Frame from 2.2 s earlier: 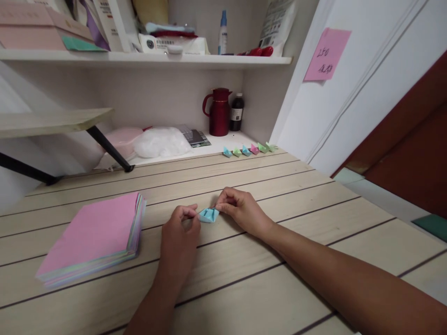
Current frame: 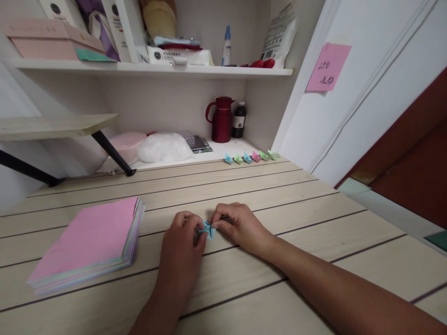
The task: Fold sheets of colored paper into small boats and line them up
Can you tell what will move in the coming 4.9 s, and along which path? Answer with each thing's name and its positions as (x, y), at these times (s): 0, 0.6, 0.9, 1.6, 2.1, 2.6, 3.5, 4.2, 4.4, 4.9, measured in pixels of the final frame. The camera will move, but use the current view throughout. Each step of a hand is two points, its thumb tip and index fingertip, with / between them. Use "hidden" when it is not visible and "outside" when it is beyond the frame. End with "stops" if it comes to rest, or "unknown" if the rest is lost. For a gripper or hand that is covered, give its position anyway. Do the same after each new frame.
light blue folded paper boat: (207, 230) (210, 232) (212, 230) (212, 231) (211, 226) (210, 223) (211, 223) (207, 220) (204, 219) (200, 217)
left hand: (201, 233)/(203, 230) (204, 236)/(207, 233) (205, 234)/(208, 234) (207, 236)/(208, 233) (204, 236)/(205, 237) (206, 229)/(199, 234) (208, 224)/(198, 236) (187, 211)/(183, 203) (210, 223)/(205, 214) (201, 218)/(200, 225)
right hand: (216, 224)/(215, 229) (217, 223)/(219, 225) (222, 225)/(224, 224) (218, 234)/(217, 232) (219, 230)/(223, 229) (214, 225)/(223, 223) (212, 227)/(214, 202) (213, 218)/(216, 195) (211, 220)/(215, 193) (208, 223)/(212, 192)

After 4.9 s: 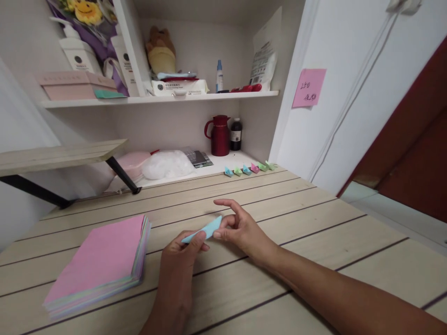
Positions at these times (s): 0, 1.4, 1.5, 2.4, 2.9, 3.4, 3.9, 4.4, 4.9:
left hand: (206, 232)/(206, 239) (204, 230)/(203, 244) (204, 230)/(203, 243) (215, 233)/(214, 232) (210, 233)/(215, 237) (188, 222)/(205, 225) (206, 230)/(204, 246) (202, 229)/(203, 239) (210, 235)/(207, 226)
right hand: (214, 236)/(216, 207) (228, 206)/(218, 232) (225, 211)/(218, 227) (214, 223)/(220, 235) (211, 226)/(220, 236) (213, 222)/(223, 232) (211, 241)/(222, 237) (217, 228)/(216, 226) (220, 232)/(216, 222)

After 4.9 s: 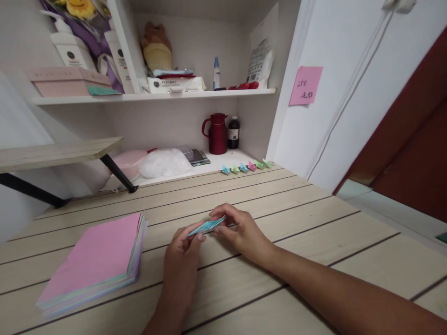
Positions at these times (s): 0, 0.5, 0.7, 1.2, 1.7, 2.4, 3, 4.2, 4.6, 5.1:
light blue folded paper boat: (207, 227) (212, 229) (211, 229) (212, 229) (213, 231) (209, 229) (206, 227) (207, 218) (210, 235) (211, 235)
left hand: (205, 233)/(202, 223) (203, 245)/(206, 223) (201, 245)/(205, 228) (202, 246)/(210, 241) (201, 244)/(209, 241) (197, 246)/(206, 241) (196, 245)/(204, 241) (191, 235)/(194, 228) (203, 243)/(207, 235) (204, 246)/(210, 238)
right hand: (215, 229)/(212, 219) (221, 231)/(219, 226) (222, 230)/(220, 225) (225, 230)/(223, 228) (225, 231)/(223, 223) (221, 233)/(212, 226) (220, 237)/(209, 228) (221, 223)/(216, 224) (224, 235)/(220, 237) (224, 235)/(221, 238)

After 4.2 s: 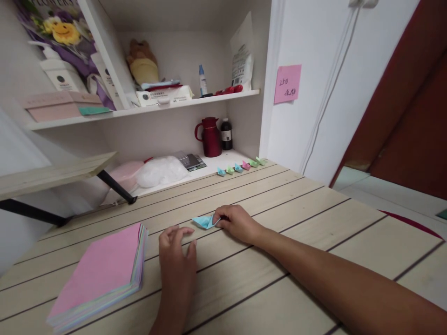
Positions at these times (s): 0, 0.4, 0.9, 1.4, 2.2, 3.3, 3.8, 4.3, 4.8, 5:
light blue folded paper boat: (205, 221) (208, 238) (209, 238) (212, 237) (206, 237) (207, 237) (206, 237) (207, 242) (208, 240) (210, 239)
left hand: (190, 240)/(193, 233) (202, 247)/(205, 238) (203, 249)/(208, 241) (204, 250)/(215, 246) (201, 248)/(204, 244) (204, 247)/(201, 234) (207, 247)/(198, 220) (207, 247)/(205, 233) (208, 246)/(205, 234) (207, 243)/(207, 244)
right hand: (219, 225)/(214, 227) (222, 237)/(218, 239) (222, 237)/(219, 240) (220, 242)/(216, 243) (217, 239)/(211, 239) (217, 242)/(217, 238) (219, 236)/(215, 240) (216, 243)/(213, 235) (215, 240)/(213, 239) (214, 242)/(212, 239)

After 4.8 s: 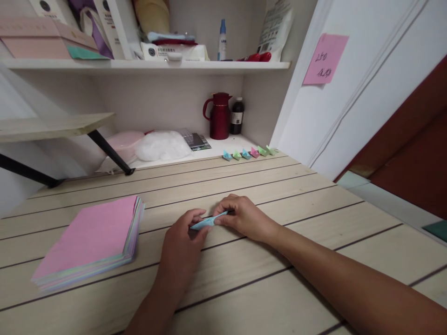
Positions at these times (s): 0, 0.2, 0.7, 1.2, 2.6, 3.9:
left hand: (207, 228)/(205, 215) (206, 224)/(206, 225) (211, 223)/(211, 224) (204, 216)/(204, 218) (204, 214)/(204, 234) (202, 213)/(203, 221)
right hand: (215, 222)/(212, 221) (213, 224)/(212, 222) (210, 229)/(219, 222) (216, 203)/(217, 225) (210, 215)/(221, 218) (206, 226)/(215, 224)

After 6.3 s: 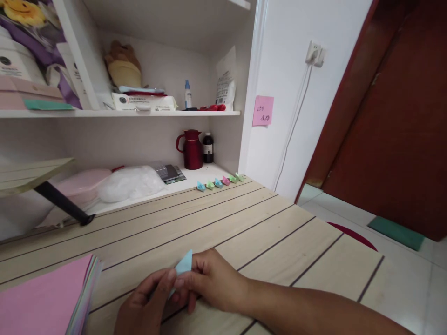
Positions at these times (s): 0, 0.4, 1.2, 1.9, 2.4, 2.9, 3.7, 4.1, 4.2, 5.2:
light blue folded paper boat: (182, 267) (169, 271) (179, 273) (181, 280) (182, 268) (181, 273) (178, 276) (180, 279) stops
left hand: (178, 267)/(177, 275) (166, 269)/(170, 282) (174, 269)/(176, 274) (178, 274)/(182, 275) (174, 271)/(173, 273) (166, 271)/(160, 253) (173, 291)/(172, 283) (171, 293)/(173, 284) (171, 293)/(173, 283) (165, 298)/(169, 300)
right hand: (170, 283)/(177, 297) (181, 262)/(178, 287) (196, 236)/(194, 263) (185, 281)/(182, 278) (192, 260)/(192, 265) (195, 265)/(187, 267) (197, 273)/(185, 260) (201, 274)/(191, 271) (202, 275)/(192, 272) (201, 274)/(195, 280)

